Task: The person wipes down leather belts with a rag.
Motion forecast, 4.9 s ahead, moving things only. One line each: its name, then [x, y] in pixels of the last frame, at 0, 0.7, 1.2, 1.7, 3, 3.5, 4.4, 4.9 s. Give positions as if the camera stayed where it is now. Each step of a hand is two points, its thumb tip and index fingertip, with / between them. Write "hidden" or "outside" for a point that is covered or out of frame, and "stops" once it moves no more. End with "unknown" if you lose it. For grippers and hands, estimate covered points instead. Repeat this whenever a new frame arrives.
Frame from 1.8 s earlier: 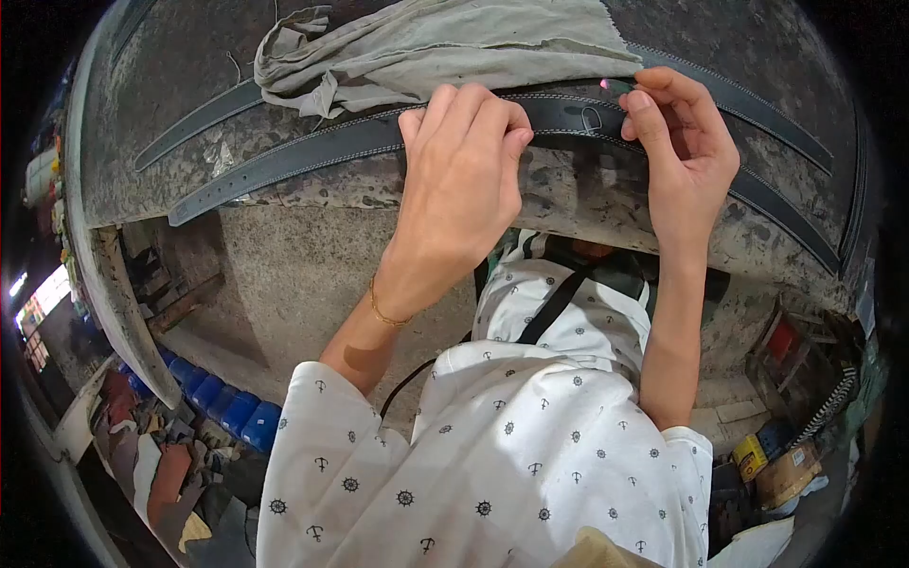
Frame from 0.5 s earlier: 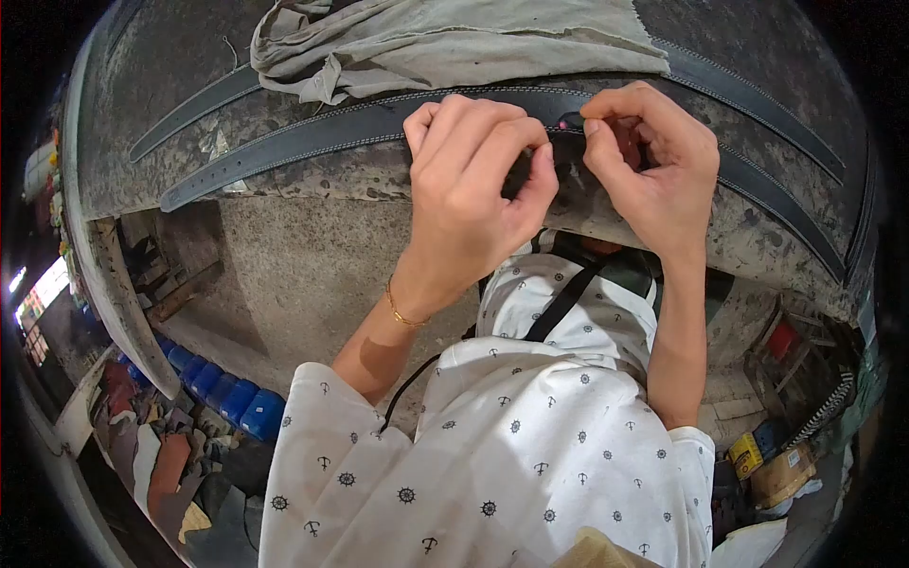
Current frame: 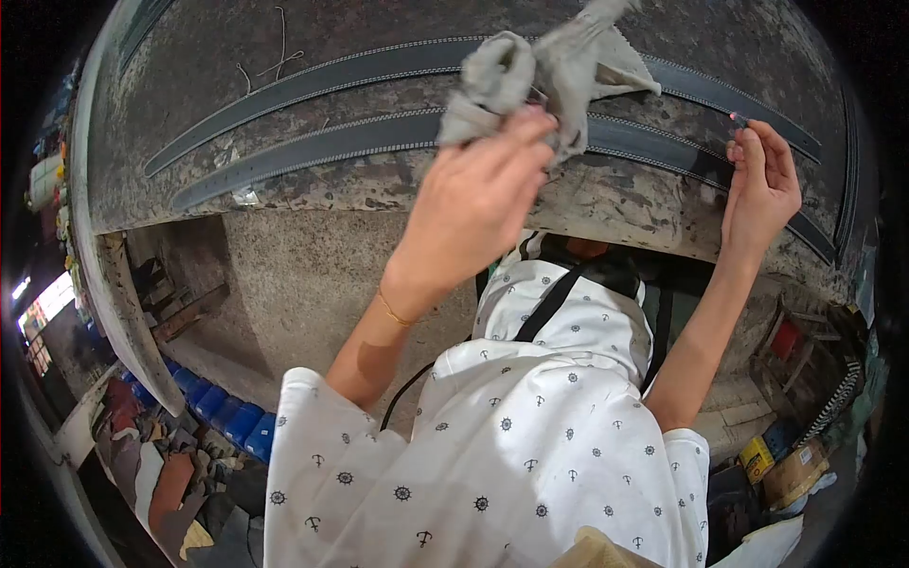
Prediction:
gray cloth rag: [540, 78] [288, 98] stops
green stick with glowing tip: [740, 119] [737, 126] [733, 126] [637, 119] [569, 149] [539, 140] [531, 143] [529, 145]
left hand: [512, 174]/[517, 150] [562, 149]/[566, 124] [540, 173]/[520, 162] [549, 185]/[560, 168] [547, 189]/[568, 164] [548, 215]/[563, 198] [551, 211]/[564, 201] [547, 214]/[563, 208]
right hand: [747, 127]/[748, 115] [746, 135]/[745, 122] [740, 135]/[740, 122] [659, 123]/[657, 111] [588, 155]/[590, 147] [558, 139]/[554, 128] [550, 147]/[550, 135] [549, 147]/[550, 137]

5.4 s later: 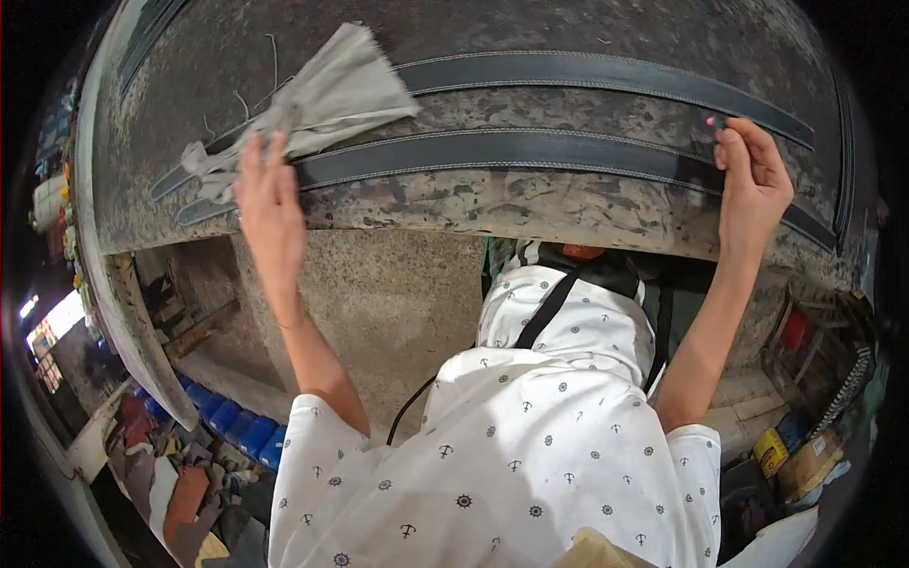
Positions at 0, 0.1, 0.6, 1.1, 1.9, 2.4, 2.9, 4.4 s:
gray cloth rag: [320, 106] [397, 106] [379, 127] [238, 127] stops
black stitched leather belt: [533, 148] [533, 148] [533, 148] [591, 132] [536, 122] [525, 130] [537, 134] [597, 136]
green stick with glowing tip: [717, 122] [745, 131] [789, 154] [781, 169] [705, 109] [598, 78] [590, 82] [679, 66]
left hand: [292, 165]/[283, 132] [405, 183]/[403, 132] [358, 181]/[345, 151] [508, 157]/[505, 127] [509, 152]/[502, 140] [515, 136]/[506, 130] [525, 137]/[521, 127] [542, 115]/[535, 106]
right hand: [725, 129]/[725, 114] [754, 141]/[751, 125] [794, 168]/[792, 151] [791, 182]/[794, 167] [715, 114]/[709, 103] [609, 79]/[605, 70] [607, 81]/[601, 70] [696, 81]/[685, 63]

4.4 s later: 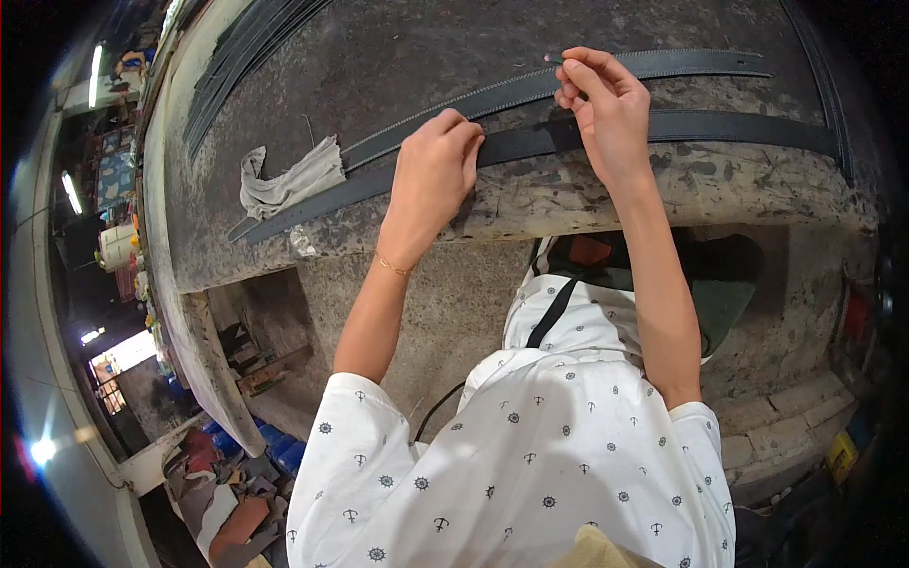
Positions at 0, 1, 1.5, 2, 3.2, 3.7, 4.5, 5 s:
left hand: [478, 138]/[474, 133] [485, 135]/[476, 133] [461, 139]/[457, 135] [483, 137]/[477, 131] [477, 139]/[470, 135] [465, 128]/[460, 129] [472, 132]/[466, 134] [444, 124]/[450, 128]

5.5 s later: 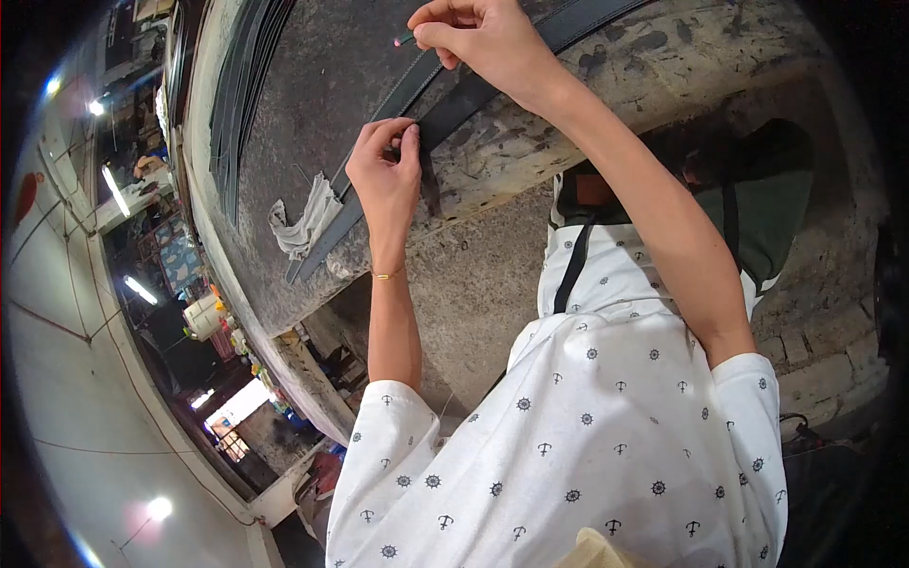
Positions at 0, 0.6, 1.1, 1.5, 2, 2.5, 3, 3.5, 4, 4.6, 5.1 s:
gray cloth rag: [305, 222] [305, 222] [305, 222] [305, 222] [305, 222] [305, 222] [305, 222] [305, 222] [305, 222] [404, 72] [289, 181]
green stick with glowing tip: [405, 38] [404, 42] [405, 44] [407, 65] [413, 62] [406, 118] [405, 129] [406, 128] [403, 81] outside outside
left hand: [411, 124]/[407, 121] [393, 155]/[396, 165] [405, 139]/[401, 143] [414, 135]/[397, 127] [410, 136]/[402, 133] [422, 163]/[414, 164] unknown
right hand: [417, 28]/[416, 34] [416, 30]/[415, 36] [414, 32]/[415, 37] [412, 62]/[409, 55] [416, 62]/[411, 55] [413, 110]/[404, 105] [417, 122]/[402, 116] [414, 120]/[405, 114] [409, 76]/[402, 74] outside outside

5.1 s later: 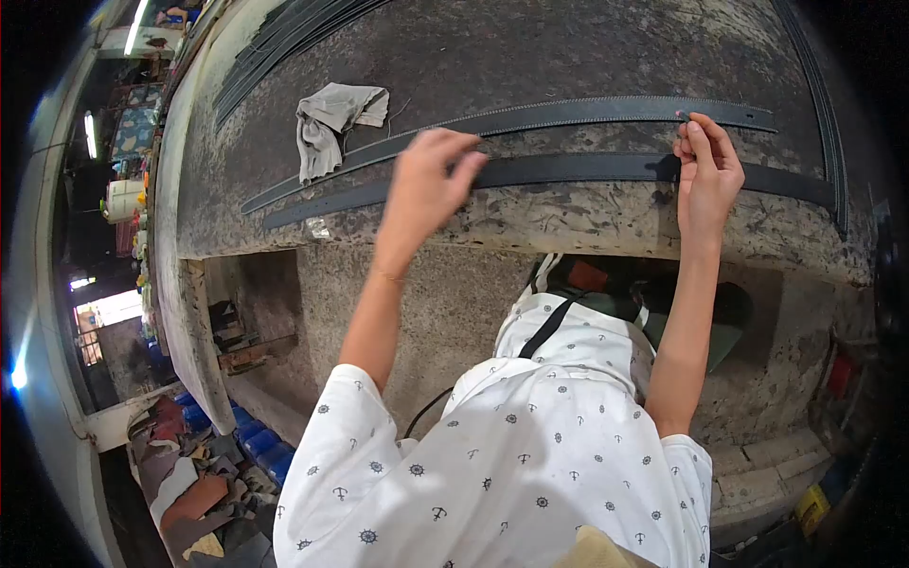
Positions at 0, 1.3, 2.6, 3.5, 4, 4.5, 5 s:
green stick with glowing tip: [683, 115] [673, 133] [759, 249] [741, 170] [595, 121] stops
left hand: [476, 156]/[473, 141] [510, 159]/[508, 150] [370, 104]/[365, 111] [505, 160]/[502, 149] [292, 84]/[298, 89] [503, 163]/[498, 155] [396, 120]/[393, 126]
right hand: [694, 123]/[688, 112] [681, 140]/[678, 129] [757, 266]/[760, 258] [748, 181]/[753, 172] [606, 125]/[609, 117] stops

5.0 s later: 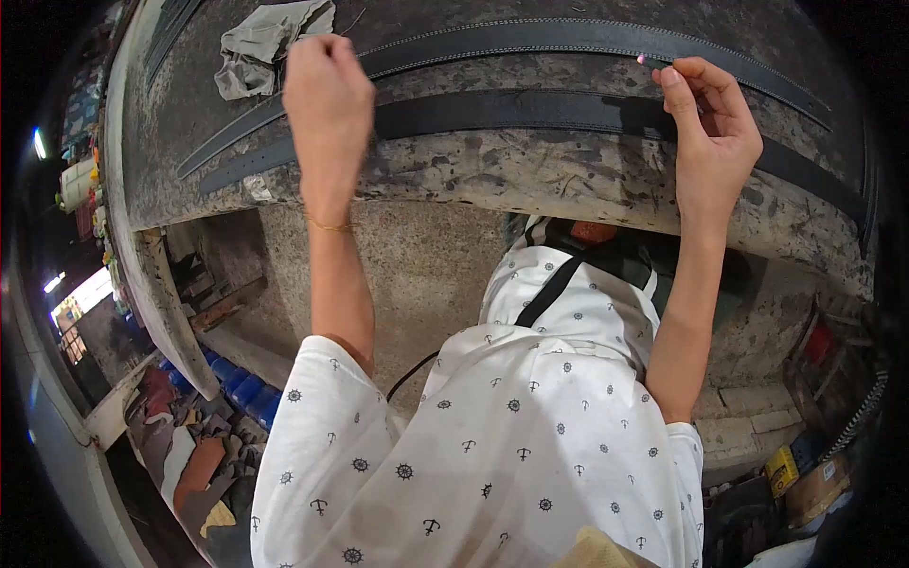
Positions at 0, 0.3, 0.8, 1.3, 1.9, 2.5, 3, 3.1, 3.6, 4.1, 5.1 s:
left hand: [342, 39]/[339, 48] [520, 104]/[511, 72] [422, 39]/[417, 39] [460, 65]/[458, 42] [524, 94]/[515, 83] [318, 12]/[314, 22] [521, 97]/[518, 84] [516, 91]/[511, 81] [522, 93]/[512, 84] [517, 94]/[504, 83] [534, 84]/[520, 76]

